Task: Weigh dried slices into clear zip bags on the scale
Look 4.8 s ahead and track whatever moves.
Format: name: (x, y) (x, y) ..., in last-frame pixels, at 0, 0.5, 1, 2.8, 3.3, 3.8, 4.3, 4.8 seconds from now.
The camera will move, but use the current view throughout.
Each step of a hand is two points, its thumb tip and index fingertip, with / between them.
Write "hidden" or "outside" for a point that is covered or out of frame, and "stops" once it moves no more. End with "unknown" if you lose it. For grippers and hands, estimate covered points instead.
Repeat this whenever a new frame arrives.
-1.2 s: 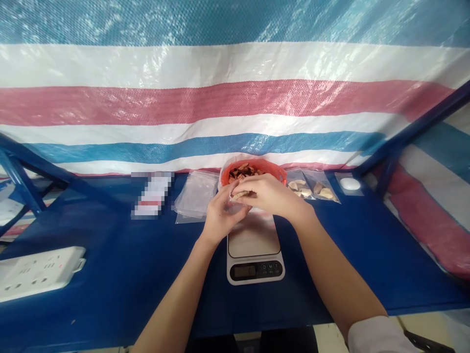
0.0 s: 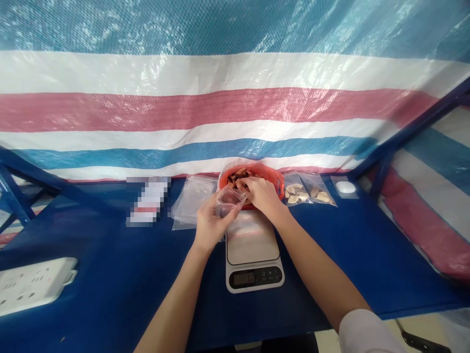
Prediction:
clear zip bag: (228, 203) (225, 203) (227, 203) (231, 214) (228, 212) (227, 209) (233, 205) (257, 221)
pinch of dried slices: hidden (240, 183) (248, 186) (240, 208) (238, 205) hidden hidden hidden
left hand: (240, 205)/(232, 190) (236, 203)/(230, 191) (239, 203)/(232, 192) (247, 217)/(241, 196) (244, 216)/(233, 191) (241, 213)/(233, 188) (242, 218)/(235, 189) (253, 230)/(260, 203)
right hand: (240, 184)/(239, 185) (240, 184)/(239, 185) (245, 184)/(244, 183) (242, 208)/(235, 215) (243, 207)/(230, 207) (242, 206)/(236, 213) (254, 207)/(246, 204) (270, 220)/(263, 214)

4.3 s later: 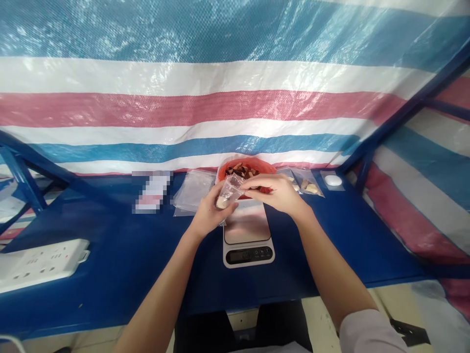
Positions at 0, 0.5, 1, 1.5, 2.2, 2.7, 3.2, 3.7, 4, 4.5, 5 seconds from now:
clear zip bag: (229, 192) (251, 208) (252, 212) (248, 210) (248, 210) (248, 210) (253, 215) (253, 220) (245, 216) (227, 204) (223, 196)
left hand: (237, 204)/(231, 179) (248, 216)/(253, 192) (242, 221)/(241, 201) (213, 216)/(213, 204) (216, 220)/(214, 205) (216, 219)/(215, 205) (238, 220)/(240, 205) (243, 225)/(247, 211) (249, 223)/(245, 195) (240, 203)/(236, 189) (229, 197)/(228, 182)
right hand: (246, 191)/(240, 190) (261, 204)/(256, 201) (271, 211)/(266, 210) (279, 213)/(274, 206) (277, 215)/(273, 204) (277, 214)/(273, 204) (276, 203)/(272, 201) (265, 212)/(263, 205) (255, 206)/(249, 200) (237, 194)/(228, 189) (248, 185)/(243, 183)

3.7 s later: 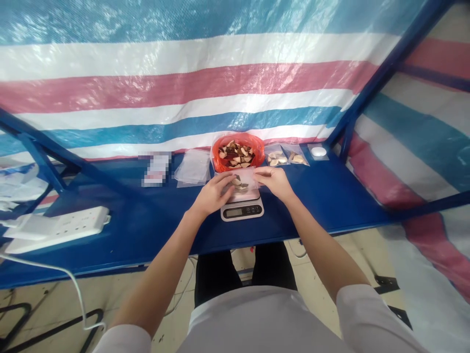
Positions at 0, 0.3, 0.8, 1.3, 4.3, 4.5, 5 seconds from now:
clear zip bag: (243, 183) (234, 178) (219, 169) (216, 165) (217, 169) (219, 168) (236, 177)
left hand: (234, 187)/(237, 177) (238, 184)/(234, 162) (230, 168)/(227, 158) (221, 165)/(219, 153) (227, 169)/(221, 152) (228, 174)/(223, 154) (238, 184)/(239, 164)
right hand: (252, 176)/(251, 172) (242, 168)/(237, 165) (225, 158)/(218, 154) (239, 158)/(234, 157) unknown

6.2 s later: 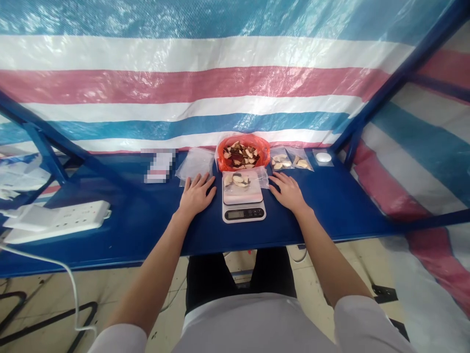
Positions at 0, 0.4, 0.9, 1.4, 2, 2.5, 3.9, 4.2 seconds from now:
clear zip bag: (245, 179) (245, 179) (245, 179) (245, 179) (235, 179) (223, 176) (225, 167) (226, 166)
left hand: (214, 188)/(214, 178) (215, 188)/(215, 178) (215, 188)/(215, 178) (218, 183)/(222, 174) (235, 183)/(235, 166) (233, 171)/(234, 162) (228, 164)/(228, 155) (230, 164)/(229, 155)
right hand: (270, 186)/(268, 177) (270, 186)/(267, 178) (270, 186)/(267, 178) (274, 176)/(269, 172) (243, 168)/(238, 166) (230, 163)/(227, 162) (245, 150)/(246, 152) (241, 148)/(240, 148)

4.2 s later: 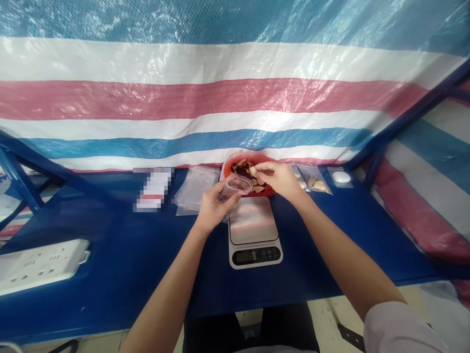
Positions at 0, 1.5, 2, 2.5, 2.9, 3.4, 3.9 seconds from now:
clear zip bag: (234, 191) (235, 196) (229, 192) (230, 192) (241, 197) (256, 211) (256, 210)
pinch of dried slices: (253, 171) hidden (229, 187) hidden hidden hidden hidden
left hand: (242, 194)/(239, 180) (248, 203)/(240, 175) (242, 197)/(228, 167) (243, 201)/(228, 169) (237, 212)/(239, 186) (252, 224)/(253, 198) (220, 214)/(223, 201)

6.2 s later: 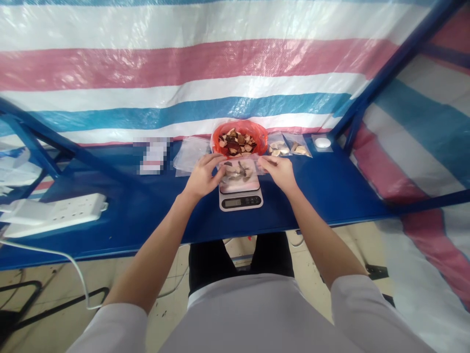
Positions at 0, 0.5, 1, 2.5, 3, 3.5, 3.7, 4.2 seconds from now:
clear zip bag: (239, 170) (238, 167) (230, 146) (228, 127) (226, 126) (225, 128) (227, 130) (231, 162)
left hand: (225, 167)/(227, 159) (233, 172)/(231, 158) (231, 157)/(231, 153) (218, 127)/(225, 129) (218, 124)/(223, 125) (219, 127)/(221, 126) (222, 128)/(219, 128) (230, 162)/(230, 159)
right hand: (258, 160)/(257, 159) (248, 157)/(244, 152) (234, 129)/(228, 124) (240, 126)/(239, 126) (240, 127)/(238, 128) (240, 124)/(239, 123) (239, 125)/(237, 125) (248, 149)/(247, 154)

